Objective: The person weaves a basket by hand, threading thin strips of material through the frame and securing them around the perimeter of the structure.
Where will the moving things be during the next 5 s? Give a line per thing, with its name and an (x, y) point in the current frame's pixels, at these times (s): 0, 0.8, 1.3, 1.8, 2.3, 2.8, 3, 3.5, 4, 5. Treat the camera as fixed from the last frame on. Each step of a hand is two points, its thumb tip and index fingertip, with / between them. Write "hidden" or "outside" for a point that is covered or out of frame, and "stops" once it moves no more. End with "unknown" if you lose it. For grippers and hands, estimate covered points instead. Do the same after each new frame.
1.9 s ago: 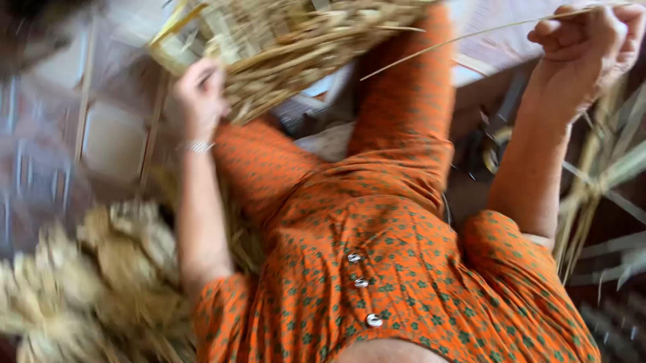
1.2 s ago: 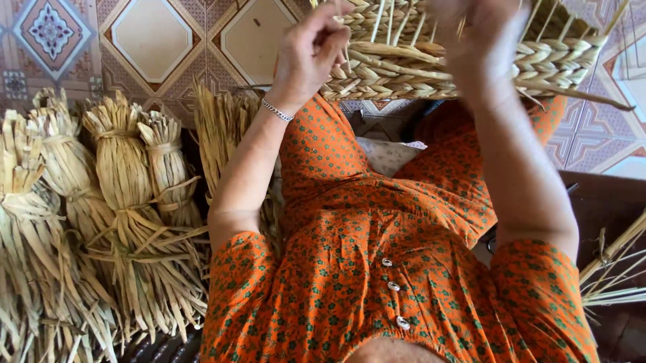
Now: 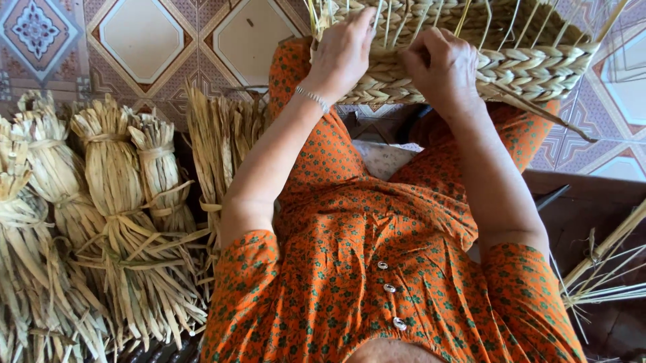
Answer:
woven basket with yellow frame: (454, 50) (454, 49) (444, 46) (408, 67) (405, 62) (428, 58) (443, 53) (454, 54) stops
dried water hyacinth strip: hidden hidden hidden hidden (213, 141) (371, 123) (532, 123) (536, 91) (491, 67) (567, 50)
left hand: (374, 27)/(376, 19) (370, 49)/(369, 39) (365, 31)/(359, 21) (214, 100)/(211, 101) (216, 125)/(218, 131) (341, 95)/(344, 91) (356, 60)/(353, 53) (364, 61)/(360, 60) (357, 58)/(356, 66) (372, 74)/(396, 45)
right hand: (411, 52)/(420, 56) (418, 35)/(427, 36) (403, 51)/(412, 54) (413, 69)/(422, 73) (412, 68)/(417, 66) (426, 79)/(415, 78) outside/(644, 32) (422, 64)/(427, 63) (373, 62)/(387, 57) (434, 57)/(446, 58)

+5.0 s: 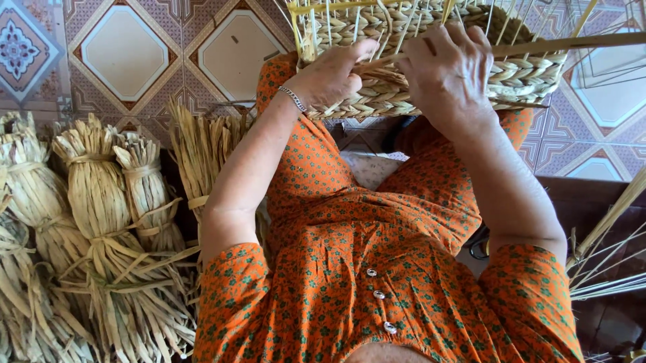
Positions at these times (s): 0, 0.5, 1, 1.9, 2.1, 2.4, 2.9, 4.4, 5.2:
dried water hyacinth strip: (525, 47) (519, 39) (516, 73) (460, 85) (485, 73) (488, 64) (454, 43) (525, 58) (487, 91)
left hand: (352, 78)/(372, 50) (381, 81)/(381, 56) (359, 61)/(363, 67) (373, 42)/(386, 32) (379, 48)/(383, 51) (384, 73)/(393, 65) (406, 71)/(397, 65) (415, 82)/(414, 71) (403, 51)/(410, 48)
right hand: (405, 59)/(416, 59) (412, 36)/(424, 41) (387, 60)/(416, 65) (434, 78)/(434, 79) (432, 65)/(436, 59) (438, 74)/(450, 55) (444, 34)/(443, 35) (459, 51)/(462, 56) (444, 67)/(463, 66)

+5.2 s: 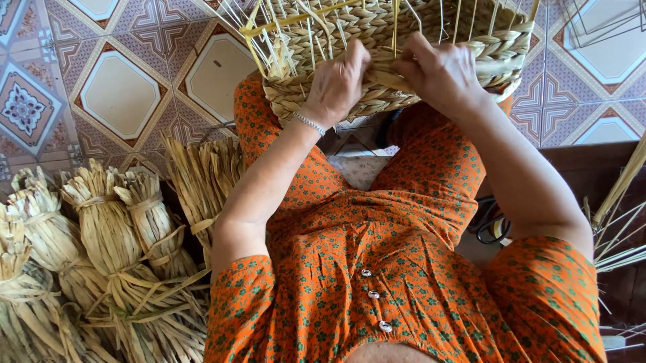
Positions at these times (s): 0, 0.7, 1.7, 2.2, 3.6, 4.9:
woven basket with yellow frame: (389, 55) (383, 55) (380, 55) (379, 53) (377, 52) (375, 61)
dried water hyacinth strip: (444, 76) (430, 72) (375, 17) (401, 20) (406, 31) (456, 57)
left hand: (358, 53)/(362, 49) (368, 49)/(376, 40) (374, 63)/(370, 70) (386, 36)/(377, 48) (385, 33)/(374, 55) (274, 89)/(244, 72)
right hand: (396, 61)/(414, 57) (446, 80)/(455, 74) (386, 33)/(379, 17) (425, 37)/(426, 28) (451, 54)/(436, 63) (521, 47)/(526, 51)

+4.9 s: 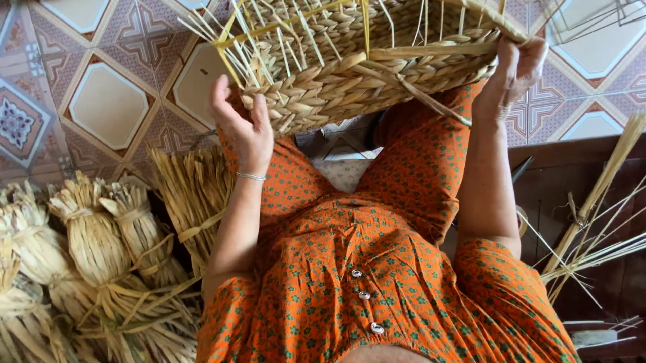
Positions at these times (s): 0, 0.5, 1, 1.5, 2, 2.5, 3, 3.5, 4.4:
woven basket with yellow frame: (363, 58) (337, 64) (345, 68) (337, 66) stops
dried water hyacinth strip: (444, 50) (419, 85) (428, 93) (431, 90) (433, 88) (407, 132) (404, 124) (409, 93) (433, 79)
left hand: (264, 91)/(233, 76) (231, 82)/(208, 72) (245, 85)/(212, 72) (368, 61)/(360, 70) (359, 99)/(363, 80) (366, 80)/(368, 62) (362, 65)/(358, 49) (369, 67)/(383, 53) (367, 79)/(372, 77)
right hand: (509, 38)/(513, 41) (473, 84)/(480, 93) (488, 98)/(485, 100) (376, 128)/(378, 104) (383, 73)/(376, 68) (392, 63)/(400, 68) (388, 85)/(403, 86) (417, 98)/(424, 100) (398, 76)/(419, 72)

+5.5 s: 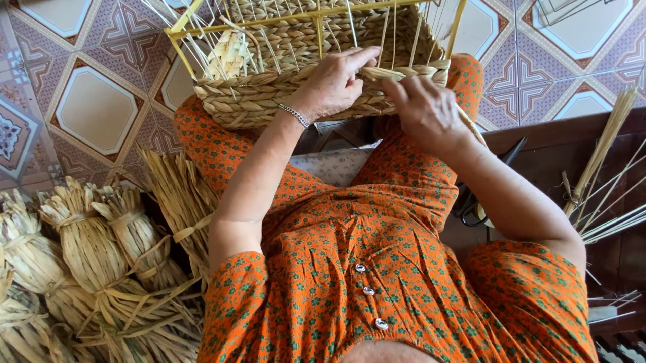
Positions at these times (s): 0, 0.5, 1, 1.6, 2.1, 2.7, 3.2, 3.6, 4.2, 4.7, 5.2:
woven basket with yellow frame: (318, 58) (314, 60) (314, 61) (303, 69) (323, 69) (324, 61) (317, 63) (323, 70) (334, 56) stops
dried water hyacinth strip: (419, 81) (429, 98) (418, 102) (392, 79) hidden hidden hidden hidden hidden hidden hidden
dried water hyacinth strip: hidden hidden hidden hidden hidden (175, 218) (175, 214) (240, 178) (595, 124) (428, 50) (543, 139)
left hand: (357, 78)/(379, 51) (384, 78)/(380, 62) (391, 68)/(386, 41) (366, 53)/(365, 58) (279, 115)/(267, 100) (167, 194)/(167, 192) (178, 202)/(175, 201) (247, 148)/(246, 143) (391, 70)/(385, 55) (390, 65)/(387, 68) (386, 53)/(391, 55)
right hand: (403, 96)/(388, 80) (407, 61)/(405, 62) (397, 53)/(399, 44) (400, 74)/(418, 71) (425, 80)/(431, 81) (436, 74)/(441, 74) (426, 76)/(433, 77) (385, 115)/(377, 104) (598, 59)/(596, 52) (445, 58)/(451, 53) (418, 64)/(433, 51)

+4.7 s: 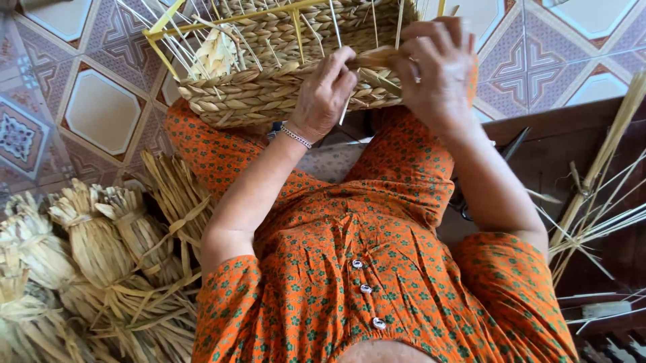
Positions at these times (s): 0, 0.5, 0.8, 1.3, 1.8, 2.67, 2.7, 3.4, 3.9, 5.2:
woven basket with yellow frame: (298, 58) (300, 59) (301, 59) (303, 57) stops
dried water hyacinth strip: (389, 55) (505, 141) (523, 109) (491, 103) (439, 127) (420, 95) (420, 96) (497, 26) (498, 54) (456, 94)
left hand: (354, 71)/(352, 74) (353, 58)/(357, 60) (359, 44)/(362, 25) (361, 71)/(380, 50) (382, 58)/(384, 51) (383, 39)/(380, 12) (383, 39)/(381, 14) (401, 65)/(403, 47) (381, 57)/(389, 55) (423, 60)/(414, 56)
right hand: (406, 63)/(409, 58) (381, 69)/(394, 56) (408, 65)/(417, 67) (425, 58)/(433, 60) (436, 40)/(440, 42) (416, 81)/(440, 73) (414, 88)/(441, 78) (447, 33)/(453, 24) (420, 50)/(446, 35) (440, 29)/(445, 26)

